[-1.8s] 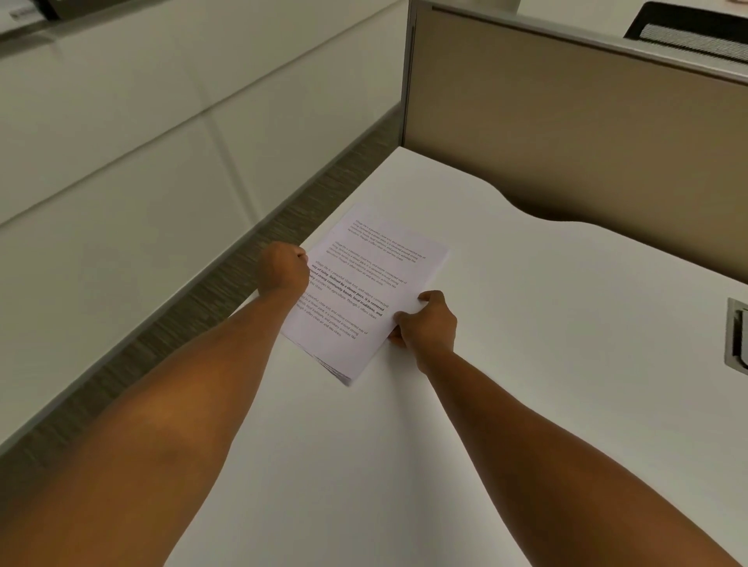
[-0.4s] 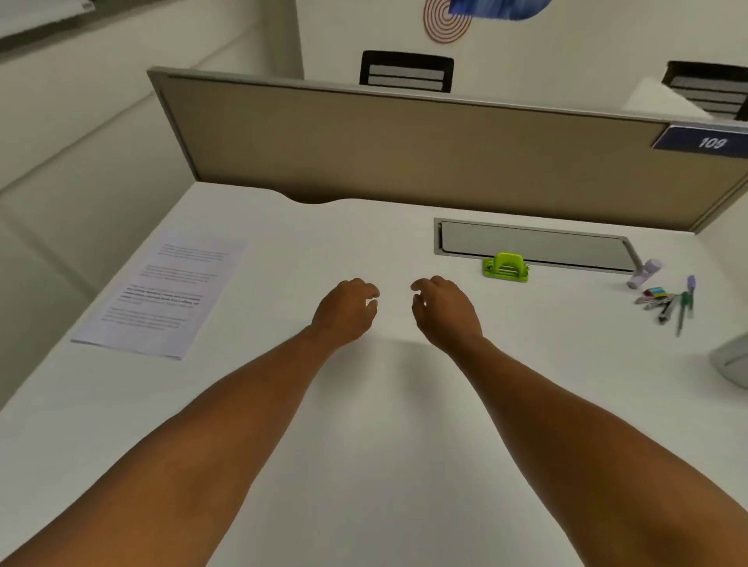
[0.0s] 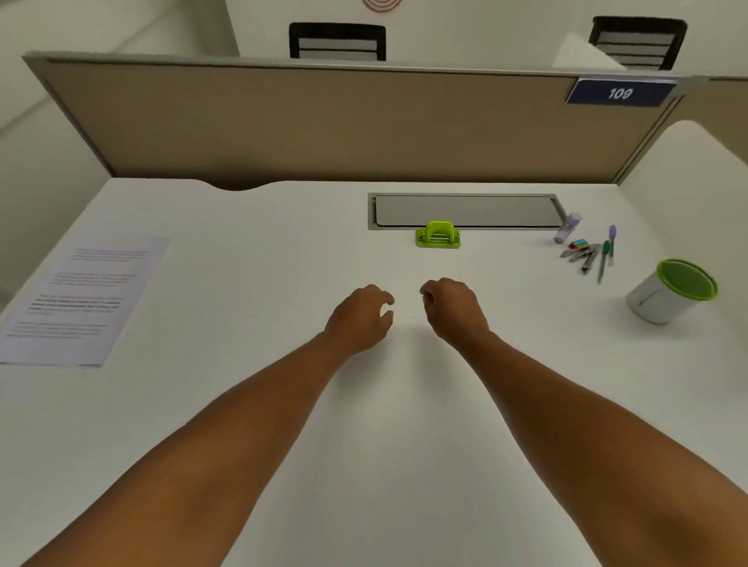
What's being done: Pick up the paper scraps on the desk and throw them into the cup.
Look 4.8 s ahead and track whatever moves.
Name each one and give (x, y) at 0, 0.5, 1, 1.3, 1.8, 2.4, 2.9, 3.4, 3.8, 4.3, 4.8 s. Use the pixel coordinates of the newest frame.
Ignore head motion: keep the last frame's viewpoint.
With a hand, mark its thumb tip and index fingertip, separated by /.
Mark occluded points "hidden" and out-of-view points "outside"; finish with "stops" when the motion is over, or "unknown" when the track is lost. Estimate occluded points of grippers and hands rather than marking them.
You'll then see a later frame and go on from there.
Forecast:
left hand: (390, 310)/(392, 299) (413, 318)/(416, 305) (406, 319)/(388, 291) (394, 311)/(369, 284) (396, 308)/(373, 286) (394, 309)/(372, 287) stops
right hand: (432, 293)/(424, 290) (447, 318)/(455, 320) (436, 316)/(443, 322) (446, 320)/(445, 327) (439, 312)/(434, 317) (437, 315)/(433, 320) (496, 288)/(495, 290) (662, 256)/(669, 256) (697, 276)/(693, 287) (693, 276)/(693, 280) (695, 259)/(691, 263)

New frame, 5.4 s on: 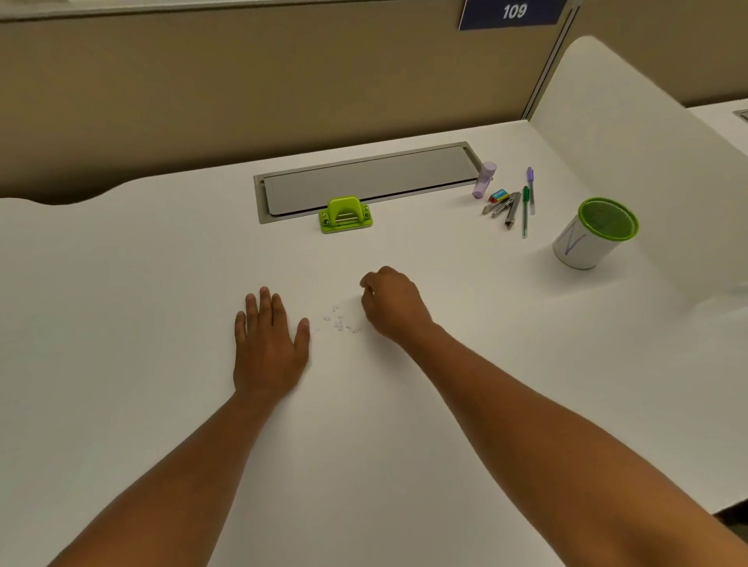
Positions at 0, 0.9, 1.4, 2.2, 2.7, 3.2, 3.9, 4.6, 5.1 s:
tiny paper scraps: (341, 320) (341, 320) (341, 320) (342, 321) (374, 320) stops
right hand: (374, 289)/(369, 287) (377, 304)/(367, 304) (369, 348)/(377, 333) (346, 325)/(353, 325) (368, 325)/(375, 321) (395, 321)/(381, 316) (519, 221)/(514, 220) (612, 219)/(613, 220) (608, 203)/(600, 200)

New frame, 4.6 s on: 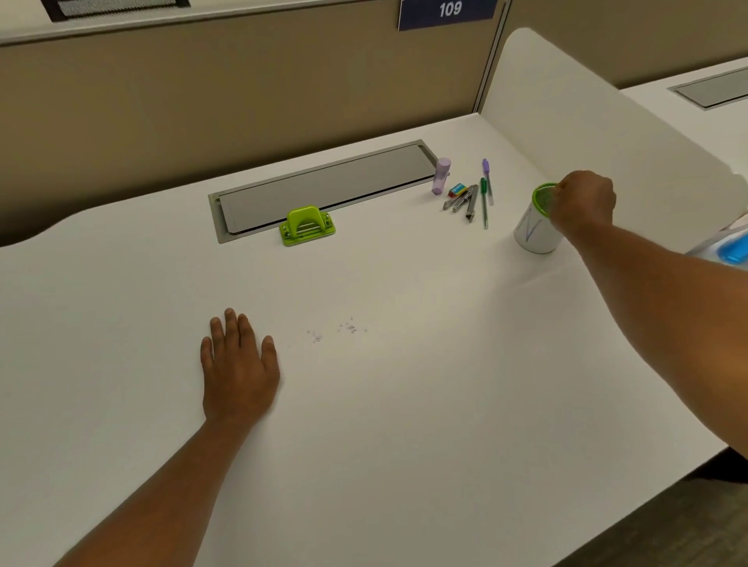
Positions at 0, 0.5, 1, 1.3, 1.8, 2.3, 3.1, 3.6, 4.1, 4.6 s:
left hand: (265, 342)/(238, 325) (265, 342)/(238, 325) (266, 341)/(239, 323) (267, 341)/(241, 324) (265, 339)/(240, 319) (264, 341)/(239, 323) (299, 319)/(278, 290) (307, 326)/(282, 298) stops
right hand: (566, 203)/(567, 203) (560, 188)/(553, 185) (367, 280)/(366, 285) (367, 328)/(358, 328) (296, 340)/(305, 341) (362, 330)/(351, 327) (339, 338)/(351, 334) (362, 322)/(356, 330) (404, 263)/(402, 265) (543, 178)/(543, 183)

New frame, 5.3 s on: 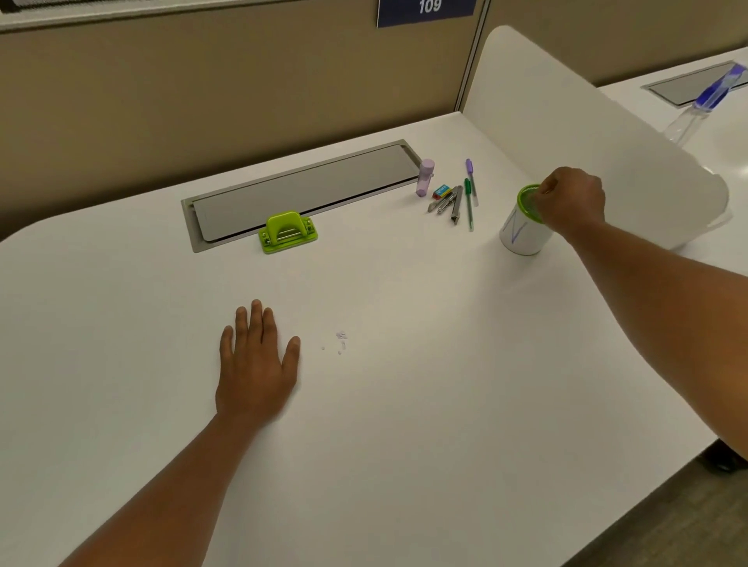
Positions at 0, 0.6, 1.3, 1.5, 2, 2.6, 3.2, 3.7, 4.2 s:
right hand: (545, 194)/(542, 196) (428, 240)/(425, 241) (363, 335)/(352, 331) (338, 348)/(346, 337) (369, 341)/(352, 341) (405, 256)/(401, 253) (541, 188)/(537, 191) (534, 194)/(528, 186) (447, 260)/(436, 250)

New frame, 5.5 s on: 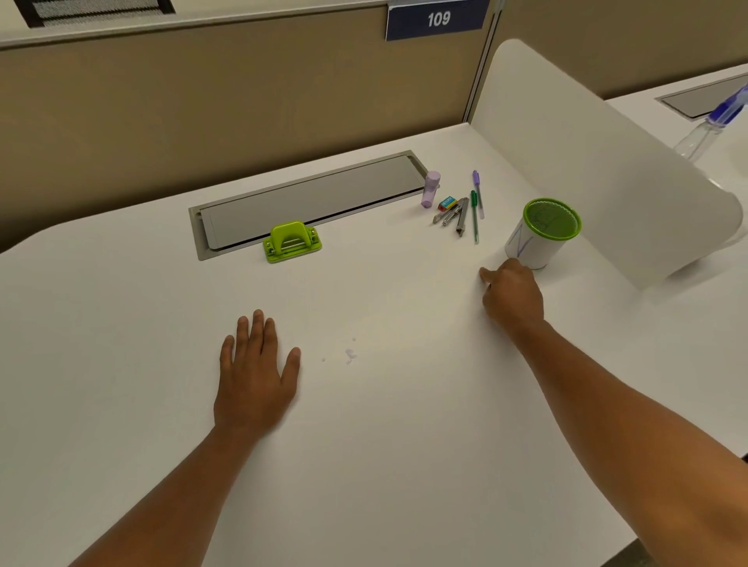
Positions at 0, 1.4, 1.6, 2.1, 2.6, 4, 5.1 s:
right hand: (496, 286)/(483, 270) (343, 350)/(340, 344) (327, 356)/(333, 355) (354, 357)/(355, 344) (362, 343)/(362, 349) (559, 203)/(552, 199) (435, 267)/(431, 264)

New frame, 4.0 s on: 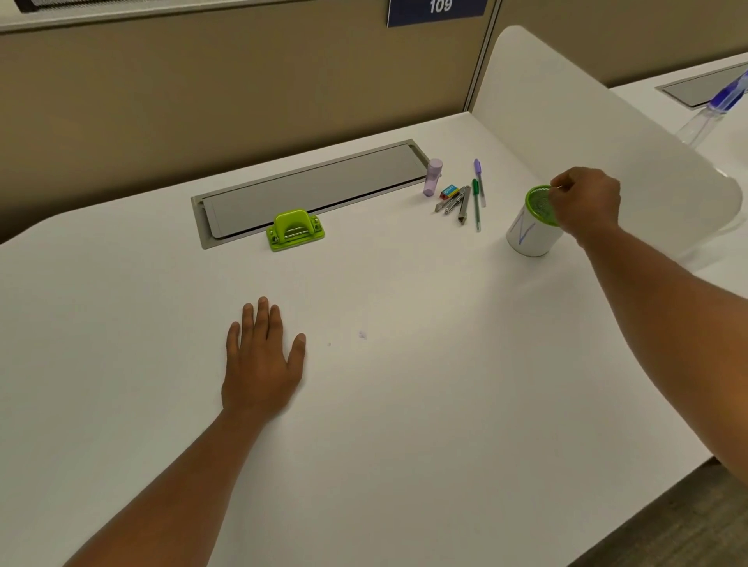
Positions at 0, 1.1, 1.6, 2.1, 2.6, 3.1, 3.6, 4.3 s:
right hand: (561, 188)/(554, 185) (438, 253)/(434, 250) (361, 333)/(376, 332) (355, 331)/(372, 317) (389, 312)/(379, 314) (534, 182)/(534, 193) (567, 191)/(558, 193) (339, 330)/(346, 324)

